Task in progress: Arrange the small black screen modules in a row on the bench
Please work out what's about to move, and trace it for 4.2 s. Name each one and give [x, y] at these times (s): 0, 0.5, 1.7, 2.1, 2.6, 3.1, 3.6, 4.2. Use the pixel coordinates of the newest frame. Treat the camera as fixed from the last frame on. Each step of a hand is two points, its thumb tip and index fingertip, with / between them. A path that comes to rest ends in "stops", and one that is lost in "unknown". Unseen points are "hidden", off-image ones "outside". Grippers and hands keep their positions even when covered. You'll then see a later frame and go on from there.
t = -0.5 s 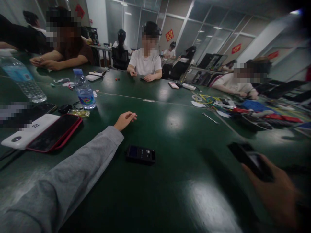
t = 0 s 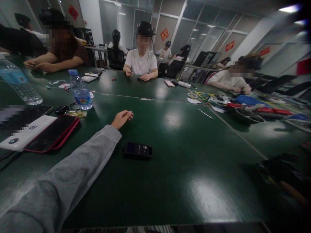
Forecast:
black module casing: hidden [251, 167] [149, 117] [149, 117] [148, 116] stops
black module casing: [138, 151] [138, 151] [137, 118] [138, 117] [139, 115] stops
left hand: [131, 112]/[133, 115] [137, 117]/[137, 117] [136, 113]/[138, 105] [142, 128]/[138, 109] [143, 124]/[141, 108] [143, 124]/[141, 108] [143, 123]/[141, 109] [144, 123]/[144, 111]

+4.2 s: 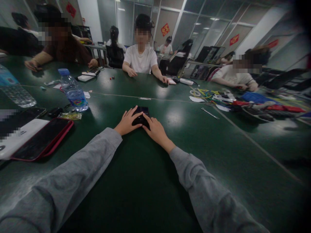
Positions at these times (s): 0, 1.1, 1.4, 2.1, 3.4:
black module casing: [145, 116] [151, 115] [152, 115] [152, 114] [144, 113]
black module casing: [137, 116] [132, 107] [120, 109] [125, 111] [124, 111]
left hand: [142, 125]/[142, 112] [134, 115]/[134, 103] [125, 114]/[124, 104] [130, 118]/[133, 110] [133, 119]/[137, 113]
right hand: [144, 125]/[144, 114] [149, 123]/[151, 114] [150, 123]/[153, 113] [152, 123]/[154, 114] [148, 117]/[149, 109]

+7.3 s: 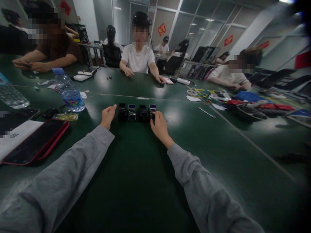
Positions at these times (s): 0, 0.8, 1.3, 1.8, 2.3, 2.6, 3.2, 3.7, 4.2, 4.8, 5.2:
left hand: [117, 105]/[112, 113] [123, 110]/[112, 114] [120, 108]/[111, 114] [120, 109]/[116, 109] [120, 110]/[121, 105] [120, 110]/[122, 106] [116, 107]/[116, 107] [117, 106]/[117, 108] [116, 105]/[118, 110] [119, 109]/[110, 115] [118, 109]/[110, 114]

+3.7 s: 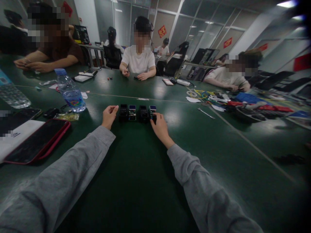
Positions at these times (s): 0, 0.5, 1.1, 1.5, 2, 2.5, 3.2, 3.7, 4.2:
green circuit board with small screen: [153, 113] [153, 113] [153, 113] [153, 113] [153, 113] [153, 113] [159, 115] [199, 138] [273, 180]
left hand: [118, 107]/[118, 108] [117, 105]/[118, 110] [119, 110]/[111, 115] stops
right hand: [152, 120]/[153, 114] [152, 120]/[154, 114] [152, 120]/[153, 115] [153, 120]/[153, 115] [153, 120]/[153, 115] [153, 120]/[154, 115] [160, 119]/[165, 119] unknown

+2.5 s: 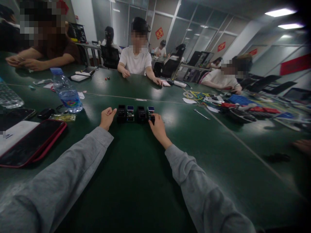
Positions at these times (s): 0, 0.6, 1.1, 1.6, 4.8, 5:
green circuit board with small screen: [151, 113] [157, 116] [195, 138] [262, 177] hidden hidden
black module casing: [141, 115] [141, 115] [141, 115] [141, 115] [236, 171] [197, 154]
right hand: [151, 120]/[151, 115] [158, 120]/[163, 119] unknown

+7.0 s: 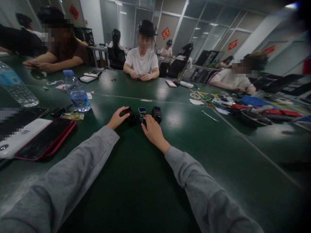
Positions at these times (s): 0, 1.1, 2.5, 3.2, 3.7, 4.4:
black module casing: [130, 116] [135, 124] [138, 130] stops
green circuit board with small screen: [142, 115] [145, 116] [145, 116] [145, 116] [146, 116] [154, 122]
left hand: [129, 114]/[129, 107] [131, 115]/[131, 114] [133, 117]/[133, 119] stops
right hand: [143, 123]/[143, 119] [149, 122]/[146, 116] [145, 122]/[146, 116] [144, 122]/[147, 115] [146, 121]/[149, 114] [157, 130]/[157, 119]

